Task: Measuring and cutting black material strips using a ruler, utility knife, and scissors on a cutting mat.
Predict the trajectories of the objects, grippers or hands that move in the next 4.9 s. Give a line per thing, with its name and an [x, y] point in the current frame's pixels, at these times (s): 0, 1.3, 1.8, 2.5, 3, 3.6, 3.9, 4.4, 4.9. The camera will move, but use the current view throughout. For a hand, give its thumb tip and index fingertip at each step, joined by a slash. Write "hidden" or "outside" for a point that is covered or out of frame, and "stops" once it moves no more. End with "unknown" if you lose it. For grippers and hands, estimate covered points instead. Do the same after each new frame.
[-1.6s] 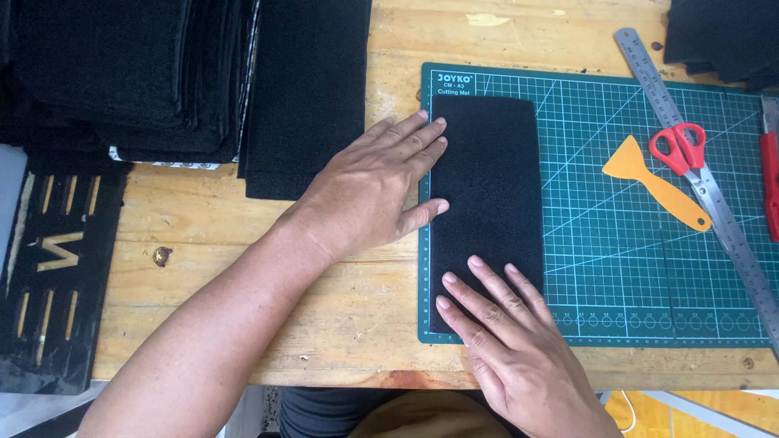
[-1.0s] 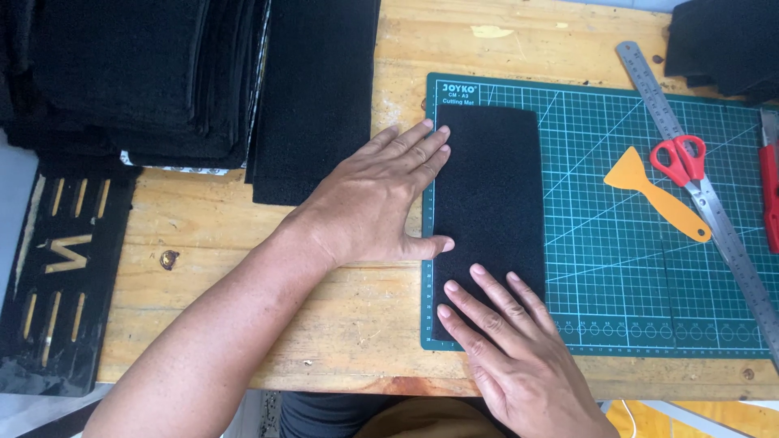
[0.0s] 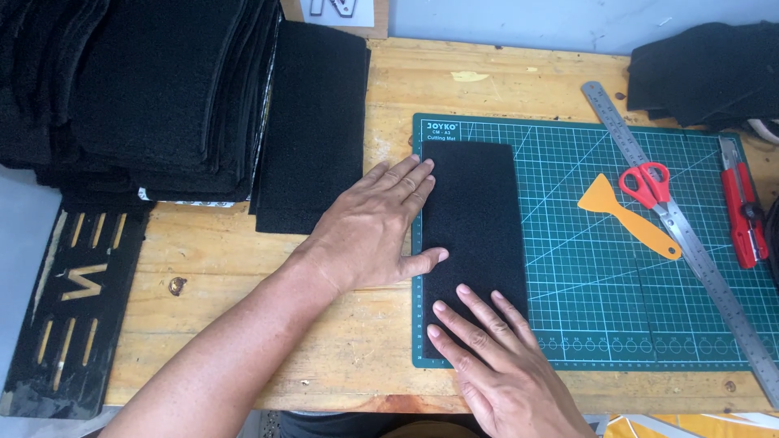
left hand: [445, 257]/[433, 178] [442, 242]/[444, 187] [444, 224]/[437, 179] [467, 203]/[447, 180] [461, 212]/[479, 181] [497, 228]/[492, 170] stops
right hand: [469, 376]/[428, 334] [471, 375]/[427, 332] [470, 376]/[428, 333] [465, 375]/[426, 334] [462, 376]/[428, 334] [449, 387]/[427, 332] [446, 388]/[429, 340] [449, 388]/[429, 339] [446, 369]/[435, 334]

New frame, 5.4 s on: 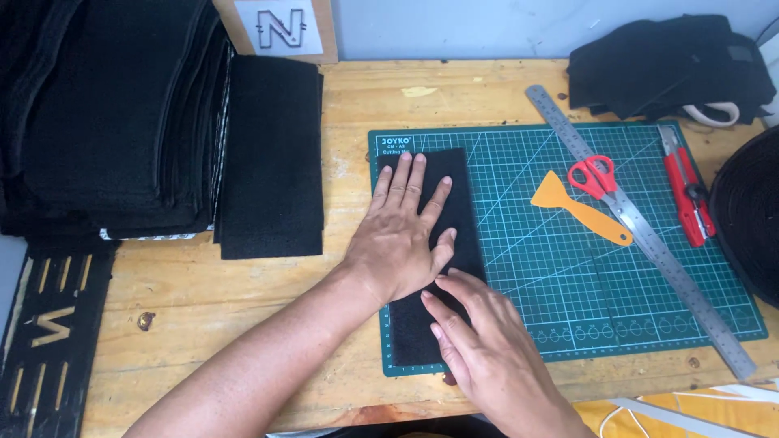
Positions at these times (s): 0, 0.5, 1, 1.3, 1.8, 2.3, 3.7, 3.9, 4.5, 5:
right hand: [437, 333]/[425, 296] [438, 335]/[427, 300] [440, 338]/[426, 300] [453, 348]/[415, 305] [461, 361]/[397, 321] [450, 360]/[392, 325] [387, 436]/[400, 358] [407, 429]/[406, 364] [454, 369]/[421, 351] [447, 382]/[416, 345]

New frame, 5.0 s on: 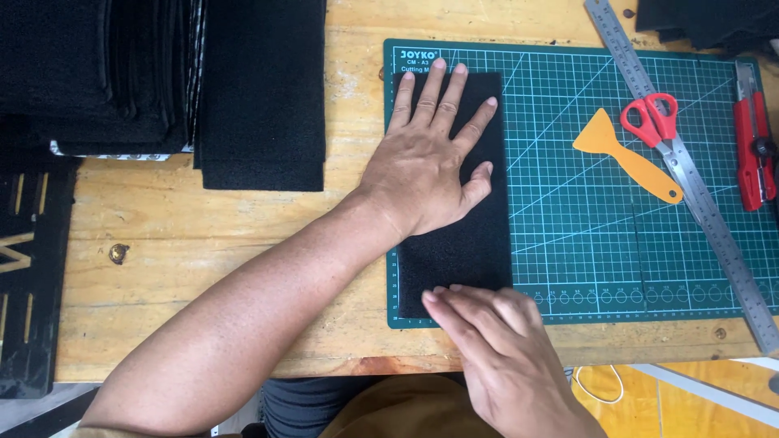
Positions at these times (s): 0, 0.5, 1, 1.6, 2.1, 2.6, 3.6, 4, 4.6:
black fabric strip: [452, 195] [452, 195] [451, 195] [453, 192] [454, 195] [458, 193] [467, 180] [463, 172] [454, 184]
red-handled scissors: [662, 145] [662, 145] [662, 145] [662, 145] [662, 145] [662, 145] [662, 145] [657, 132] [681, 118]
left hand: [493, 164]/[494, 98] [495, 166]/[495, 99] [494, 165]/[495, 97] [495, 165]/[495, 98] [494, 164]/[496, 97] [485, 153]/[469, 86] [533, 153]/[534, 142] [509, 127]/[520, 109] [513, 121]/[524, 107]
right hand: [459, 336]/[428, 296] [501, 322]/[487, 271] [498, 322]/[487, 294] [483, 311]/[477, 300] [485, 319]/[478, 309] [526, 309]/[514, 287] [623, 136]/[615, 108] [628, 125]/[660, 84] [656, 114]/[688, 83]

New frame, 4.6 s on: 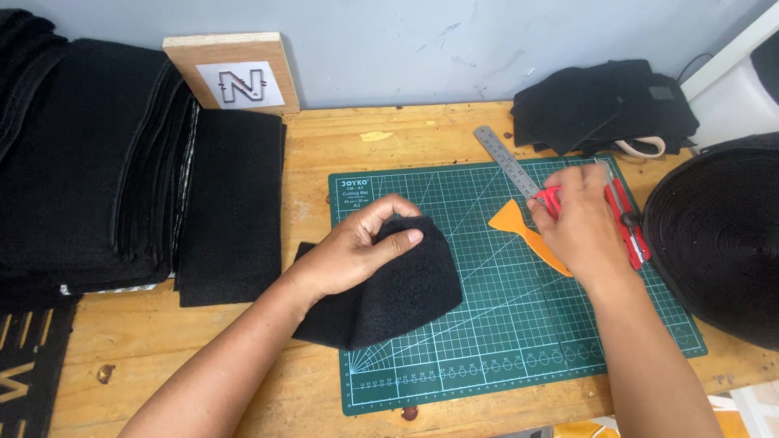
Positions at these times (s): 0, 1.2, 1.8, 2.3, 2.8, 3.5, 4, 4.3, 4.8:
black fabric strip: [377, 286] [372, 282] [367, 285] [366, 288] [364, 294] stops
red-handled scissors: [556, 209] [512, 269] [500, 292] [494, 295] [473, 300] [455, 326] stops
left hand: [413, 235]/[420, 224] [411, 234]/[409, 231] [407, 234]/[404, 234] [418, 256]/[399, 248] [417, 256]/[411, 253] [418, 256]/[413, 256] stops
right hand: [535, 209]/[551, 186] [535, 262]/[521, 270] [532, 307]/[511, 292] [498, 327]/[478, 292] [519, 335]/[477, 296] [449, 374]/[449, 327] [444, 363]/[446, 326] stops

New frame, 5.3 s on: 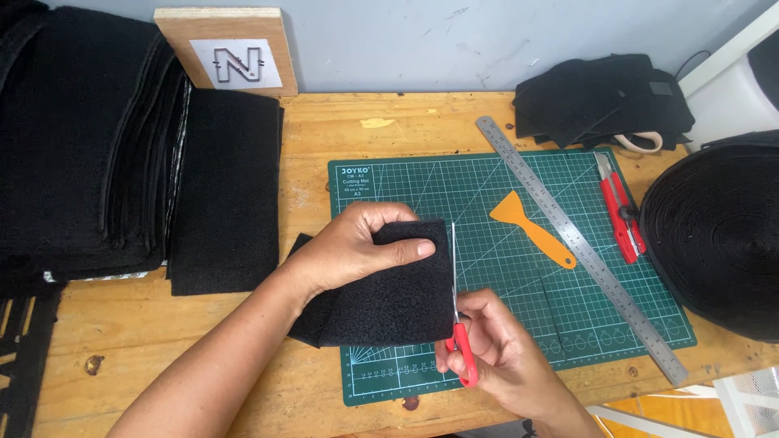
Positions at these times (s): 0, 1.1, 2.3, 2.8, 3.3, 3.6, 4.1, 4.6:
left hand: [429, 247]/[421, 250] [430, 252]/[422, 257] [434, 258]/[426, 261] [435, 262]/[422, 265] [437, 265]/[422, 267] stops

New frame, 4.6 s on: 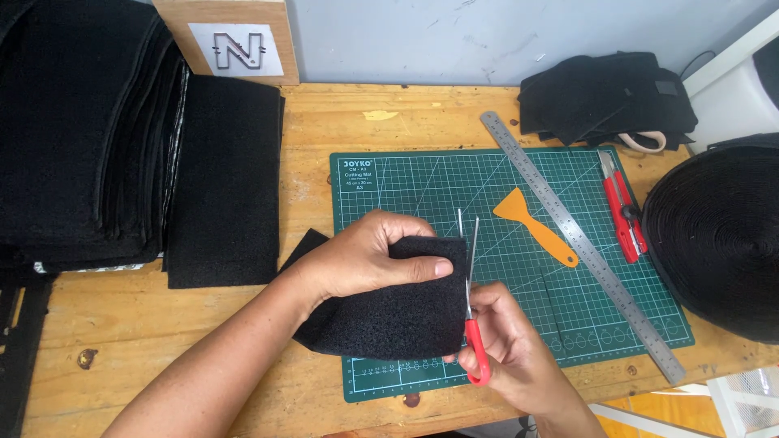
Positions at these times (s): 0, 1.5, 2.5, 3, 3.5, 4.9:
black fabric strip: [381, 299] [382, 299] [377, 302] [376, 297] [378, 306] [391, 264]
red-handled scissors: [469, 308] [468, 308] [586, 233] stops
left hand: [446, 267]/[427, 272] [446, 262]/[432, 273] [431, 257]/[431, 270] [402, 239]/[430, 240] [431, 264]/[430, 273] [379, 235]/[373, 199]
right hand: [462, 355]/[468, 318] [457, 351]/[463, 317] [577, 269]/[588, 228] [446, 291]/[450, 284] [485, 182]/[485, 150] [402, 383]/[383, 351]

